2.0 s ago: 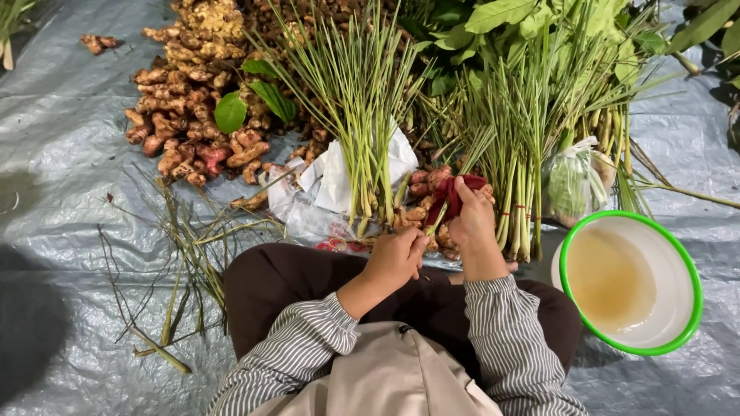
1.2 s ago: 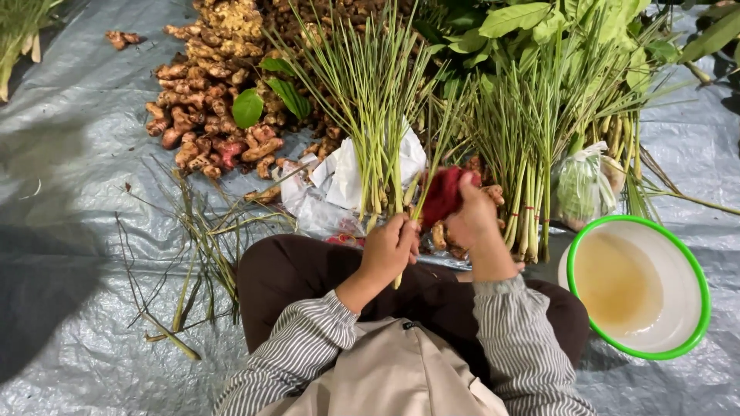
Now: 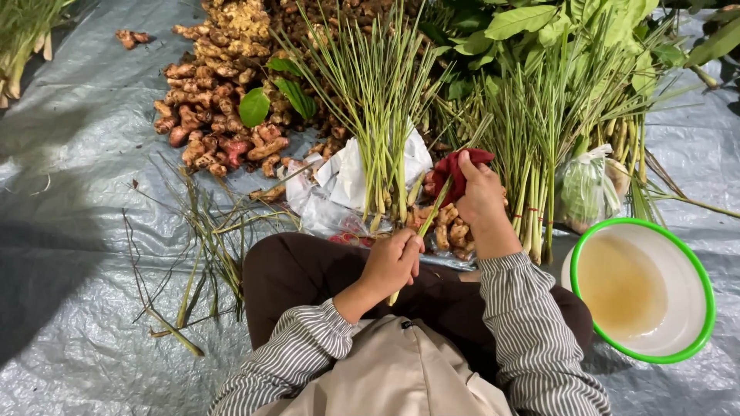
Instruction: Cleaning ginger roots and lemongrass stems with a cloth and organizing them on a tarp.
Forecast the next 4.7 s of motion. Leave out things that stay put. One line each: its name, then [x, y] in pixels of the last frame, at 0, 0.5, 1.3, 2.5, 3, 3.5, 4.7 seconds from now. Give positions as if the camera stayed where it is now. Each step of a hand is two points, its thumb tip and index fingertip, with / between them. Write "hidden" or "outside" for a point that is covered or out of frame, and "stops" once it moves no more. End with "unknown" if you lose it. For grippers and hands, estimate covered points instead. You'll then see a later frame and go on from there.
dark red cloth: [457, 171] [417, 196] [457, 184] [467, 182] [436, 199] [421, 198] [426, 206]
green lemongrass stalk: [446, 188] [421, 175] [455, 195] [423, 175] [439, 184] [424, 178] [422, 167]
left hand: [416, 241]/[421, 256] [406, 211]/[407, 224] [424, 241]/[427, 260] [402, 215]/[409, 232] [414, 221]/[422, 239] [408, 211]/[411, 225] [402, 208]/[412, 225]
right hand: [465, 149]/[462, 157] [405, 185]/[417, 199] [468, 163]/[470, 172] [489, 149]/[472, 158] [441, 180]/[438, 180] [419, 196]/[419, 198] [437, 212]/[428, 209]

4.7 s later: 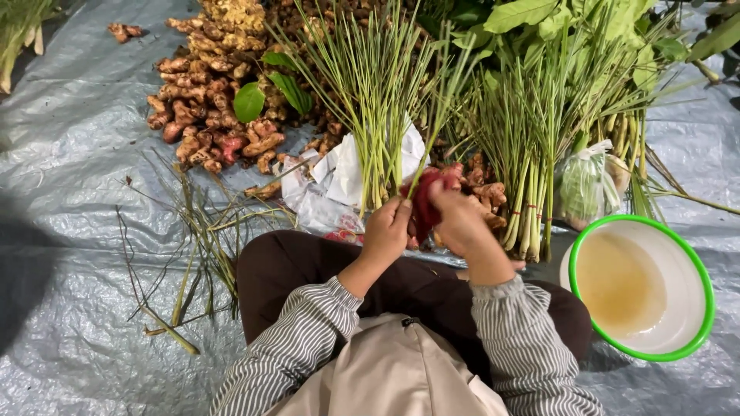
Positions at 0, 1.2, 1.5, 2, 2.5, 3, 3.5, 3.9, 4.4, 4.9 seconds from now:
dark red cloth: [428, 200] [440, 188] [413, 210] [420, 207] [423, 207] [408, 223] [424, 206] [418, 214] [419, 216] [411, 223]
green lemongrass stalk: [424, 159] [431, 151] [403, 135] [399, 135] [390, 135] [400, 131] [404, 129] [396, 130] [401, 130] [383, 125]
left hand: [404, 201]/[414, 219] [426, 178]/[417, 170] [410, 139]/[419, 148] [418, 163]/[416, 146] [404, 157]/[410, 141] [409, 167]/[416, 149] [420, 172]/[417, 158] [411, 169]/[413, 151] [413, 166]/[410, 133] [394, 148]/[395, 131]
right hand: [439, 206]/[430, 203] [413, 193]/[419, 197] [397, 205]/[404, 213] [414, 188]/[411, 201] [417, 191]/[412, 199] [403, 208]/[400, 202] [419, 198]/[415, 197] [417, 198]/[414, 196] [416, 201]/[413, 203] [421, 200]/[413, 208]

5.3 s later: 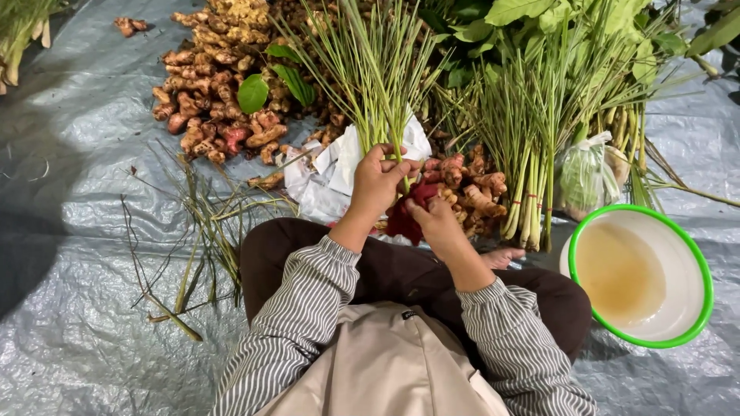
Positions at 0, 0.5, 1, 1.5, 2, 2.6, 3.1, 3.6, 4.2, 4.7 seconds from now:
dark red cloth: [409, 214] [411, 222] [410, 222] [439, 191] [460, 189] [425, 194] [446, 194] [470, 185] [494, 181] [489, 177]
green lemongrass stalk: [392, 127] [400, 128] [398, 127] [454, 152] [463, 186] [428, 171] [454, 185] [466, 194] [486, 199] [373, 173]
left hand: [406, 163]/[403, 151] [410, 166]/[412, 150] [402, 158]/[413, 162] [415, 208]/[423, 167] [434, 228]/[434, 216] [412, 202]/[416, 212] [430, 225]/[428, 244] [430, 241]/[430, 261] [415, 266]/[413, 284] [370, 206]/[379, 222]
right hand: [404, 200]/[405, 207] [405, 202]/[409, 207] [395, 203]/[401, 221] [433, 180]/[434, 184] [471, 166]/[471, 168] [431, 184]/[415, 193] [458, 168]/[455, 175] [485, 160]/[481, 164] [525, 161]/[511, 161] [532, 156]/[499, 144]

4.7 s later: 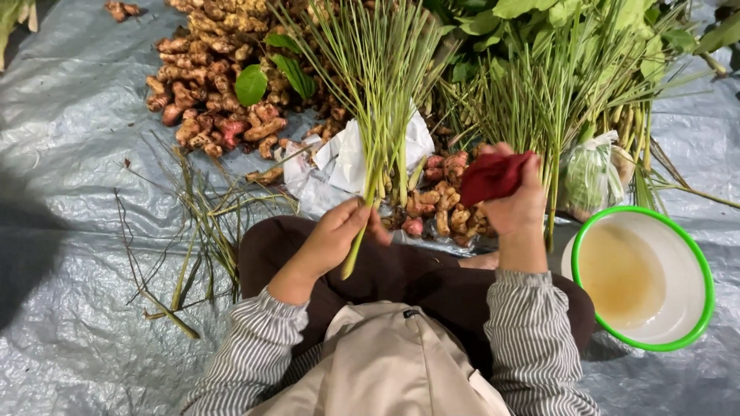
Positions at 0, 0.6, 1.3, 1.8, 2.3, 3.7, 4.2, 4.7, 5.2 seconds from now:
dark red cloth: [493, 177] [410, 218] [406, 220] [409, 222] [400, 226] [407, 222] [423, 217] [447, 206] [462, 194]
green lemongrass stalk: [376, 173] [378, 137] [387, 140] [392, 141] [392, 140] [393, 123] [384, 135] hidden hidden
left hand: [372, 207]/[382, 223] [399, 165]/[402, 178] [398, 162]/[406, 172] [396, 165]/[405, 176] [394, 163]/[405, 173] [402, 147]/[411, 135] [388, 156]/[385, 148] [428, 132]/[427, 126] [443, 89]/[434, 94]
right hand: [538, 156]/[504, 143] [412, 195]/[401, 222] [404, 198]/[401, 209] [409, 196]/[407, 207] [401, 205]/[394, 212] [405, 207]/[403, 211] [426, 191]/[422, 199] [460, 182]/[455, 188] [475, 175]/[465, 175]

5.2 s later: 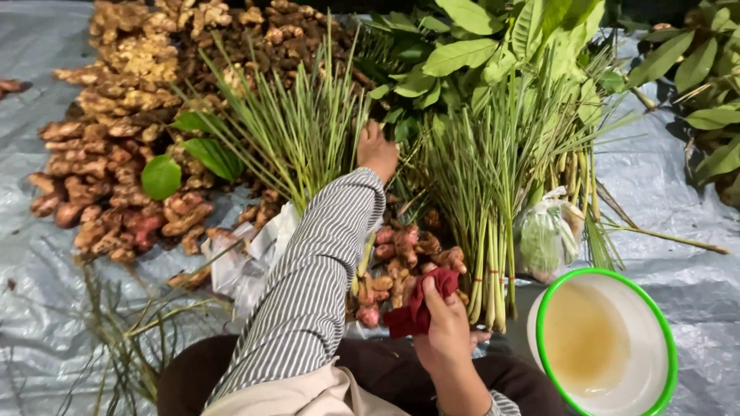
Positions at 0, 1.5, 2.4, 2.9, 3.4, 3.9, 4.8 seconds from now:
dark red cloth: [419, 304] [402, 304] [375, 324] [402, 297] [413, 290] [382, 317] [364, 322]
lemongrass stalk with yellowish-brown leaves: hidden [410, 232] [399, 269] [418, 287] [418, 286] [394, 287] [378, 281]
left hand: [390, 150]/[381, 154] [378, 322]/[380, 314] [372, 351]/[370, 351] [386, 377]/[384, 370] [381, 376]/[384, 366] [375, 360]/[374, 352] [371, 338]/[371, 335]
right hand: [431, 282]/[421, 278] [414, 296]/[394, 295] [383, 322]/[376, 303] [411, 285]/[412, 279] [422, 285]/[446, 260] [385, 313]/[401, 285] [372, 316]/[373, 289]

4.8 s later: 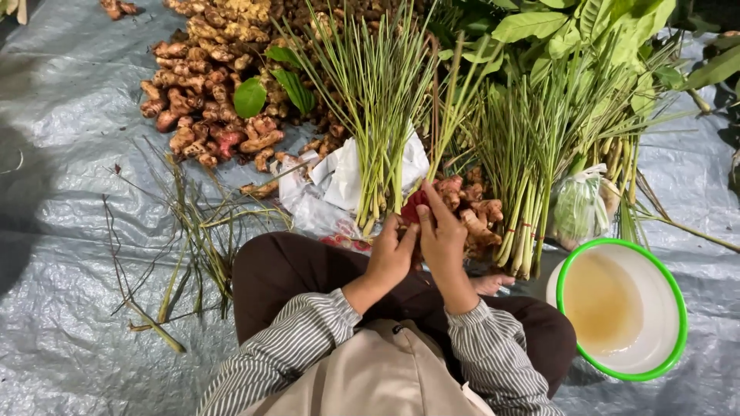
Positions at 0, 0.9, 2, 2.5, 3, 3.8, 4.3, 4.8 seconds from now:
dark red cloth: [416, 207] [458, 197] [514, 193] [428, 211] [431, 201] [415, 197] [418, 208] [421, 207]
lemongrass stalk with yellowish-brown leaves: [431, 177] [465, 192] [497, 204] [431, 190] [418, 186] [410, 175] [427, 179] [434, 180]
left hand: [418, 227]/[417, 228] [438, 255]/[431, 244] [410, 280]/[412, 276] [409, 231]/[416, 240] [404, 216]/[411, 219] [403, 206]/[408, 230] [409, 214]/[415, 232] [419, 215]/[418, 233]
right hand: [423, 203]/[428, 179] [466, 189]/[473, 181] [525, 183]/[530, 180] [423, 201]/[444, 190] [426, 203]/[429, 203] [432, 206]/[429, 199] [429, 204]/[438, 199] [433, 202]/[448, 197]

